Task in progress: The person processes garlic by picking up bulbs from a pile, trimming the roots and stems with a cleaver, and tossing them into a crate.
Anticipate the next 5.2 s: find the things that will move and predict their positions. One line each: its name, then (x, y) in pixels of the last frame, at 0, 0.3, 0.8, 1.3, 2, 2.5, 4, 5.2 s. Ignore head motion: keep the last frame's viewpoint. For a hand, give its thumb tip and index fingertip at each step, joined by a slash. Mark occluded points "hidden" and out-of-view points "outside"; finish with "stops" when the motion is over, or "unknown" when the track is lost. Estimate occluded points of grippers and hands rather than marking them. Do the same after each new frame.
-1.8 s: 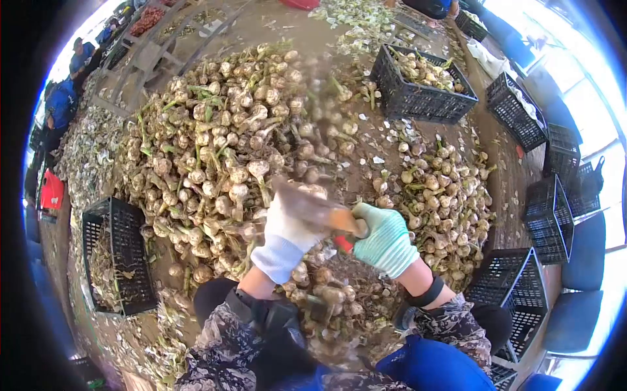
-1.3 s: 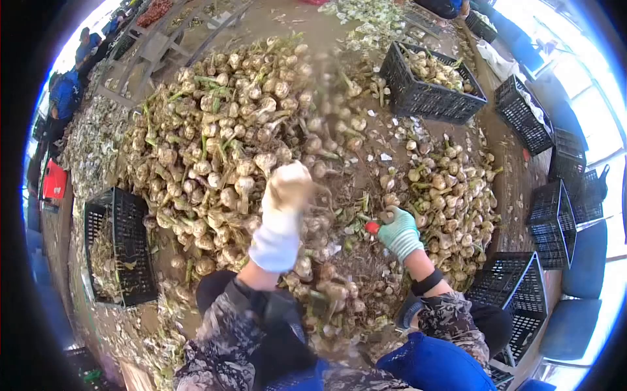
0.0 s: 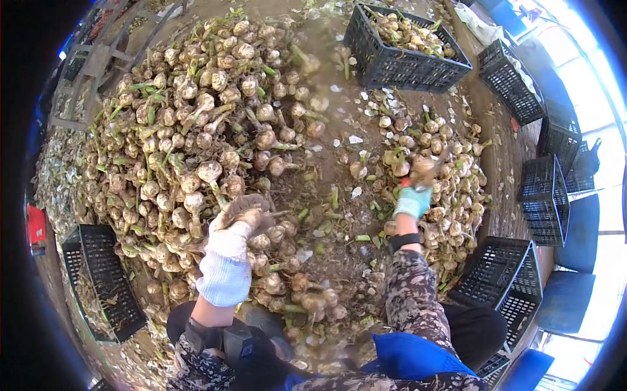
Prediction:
steel cleaver: (431, 168) (371, 141) (349, 173) (305, 273) (389, 196) (267, 304) (317, 235) (297, 264)
garlic bulb: hidden hidden hidden hidden (290, 243) (283, 278) (245, 289) (203, 222)
left hand: (255, 213)/(261, 202) (275, 216)/(276, 202) (258, 205)/(266, 196) (241, 234)/(254, 223) (278, 237)/(291, 221) (295, 311)/(298, 275) (263, 309)/(264, 267) (191, 219)/(215, 214)
right hand: (398, 182)/(411, 183) (360, 171)/(373, 164) (346, 187)/(356, 177) (314, 299)/(320, 284) (336, 307)/(344, 270) (327, 322)/(330, 295) (328, 279)/(339, 251) (273, 313)/(287, 301)

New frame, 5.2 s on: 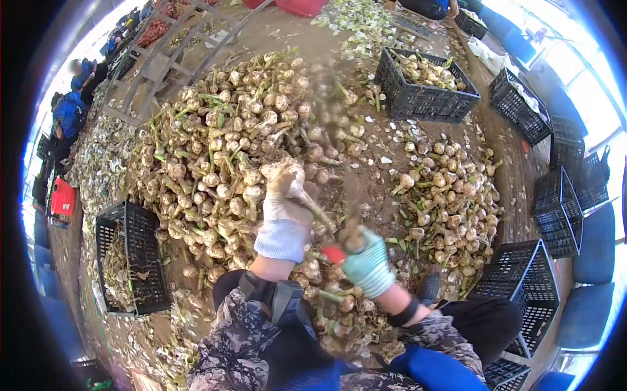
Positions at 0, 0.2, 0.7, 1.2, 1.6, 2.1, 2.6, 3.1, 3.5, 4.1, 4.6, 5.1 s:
steel cleaver: (352, 205) (329, 202) (377, 252) (380, 215) (410, 169) (323, 248) (417, 193) (338, 250) (330, 214) (366, 264) (366, 226) (329, 234)
garlic bulb: (286, 178) (286, 185) (419, 173) hidden hidden hidden hidden hidden hidden hidden hidden hidden
garlic bulb: hidden hidden hidden (344, 230) (344, 206) (337, 220) (315, 211) (256, 178) (297, 188) (397, 166) hidden hidden
garlic bulb: hidden hidden hidden hidden hidden hidden hidden hidden hidden hidden (365, 242) (339, 211)
left hand: (279, 174)/(296, 174) (275, 178)/(290, 177) (318, 175)/(313, 159) (329, 208)/(319, 189) (350, 235)/(348, 188) (343, 243)/(330, 205) (322, 210)/(330, 206) (250, 168)/(264, 172) (309, 184)/(299, 178) (304, 167)/(320, 159) (345, 239)/(340, 216) (325, 221)/(339, 210)
right hand: (329, 244)/(341, 237) (304, 242)/(312, 234) (358, 264)/(364, 253) (359, 233)/(363, 228) (394, 221)/(398, 203) (370, 261)/(374, 240) (407, 220)/(414, 208) (322, 273)/(329, 269) (306, 237)/(316, 229) (361, 279)/(367, 263) (362, 251)/(372, 236) (365, 253)/(374, 233)

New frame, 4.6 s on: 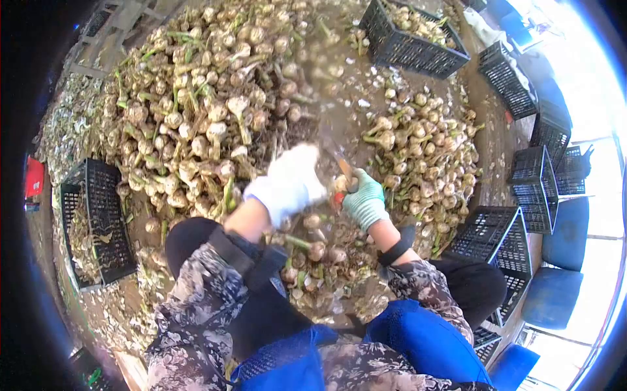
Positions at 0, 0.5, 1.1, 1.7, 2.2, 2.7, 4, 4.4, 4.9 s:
steel cleaver: (342, 165) (303, 164) (388, 155) (313, 184) (292, 230) (346, 203) (307, 169) (302, 185) (391, 141)
garlic bulb: (340, 184) (317, 138) (300, 159) (244, 117) hidden hidden hidden hidden hidden
garlic bulb: hidden hidden hidden hidden hidden (296, 220) (324, 144) (318, 158) (311, 198)
left hand: (320, 175)/(315, 150) (300, 149)/(317, 138) (315, 168)/(315, 144) (238, 108)/(257, 107) (302, 124)/(306, 119) (300, 148)/(303, 127) (332, 189)/(332, 158) (298, 172)/(311, 157) (323, 226)/(326, 170)
right hand: (337, 193)/(348, 178) (346, 190)/(358, 167) (378, 171)/(381, 153) (294, 209)/(298, 203) (313, 256)/(313, 242) (331, 216)/(340, 200) (358, 194)/(365, 170) (355, 199)/(361, 179) (398, 173)/(398, 160)

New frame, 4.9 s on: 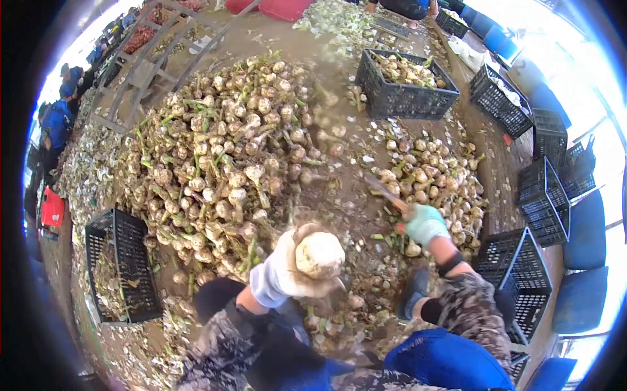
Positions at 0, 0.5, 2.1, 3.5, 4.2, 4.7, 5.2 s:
steel cleaver: (388, 196) (309, 212) (320, 220) (343, 205) (347, 281) (355, 212) (326, 228)
garlic bulb: (319, 254) (261, 189) hidden hidden hidden hidden hidden
garlic bulb: hidden hidden (319, 201) (271, 190) hidden hidden hidden
left hand: (330, 275)/(329, 232) (252, 179)/(264, 184) (329, 222)/(324, 197) (265, 181)/(268, 187) (301, 191)/(313, 188) (344, 231)/(332, 201) (342, 232)/(337, 201)
right hand: (396, 223)/(396, 212) (292, 255)/(299, 247) (354, 239)/(362, 220) (300, 245)/(311, 240) (352, 301)/(358, 290) (351, 228)/(360, 208) (363, 245)/(367, 227)

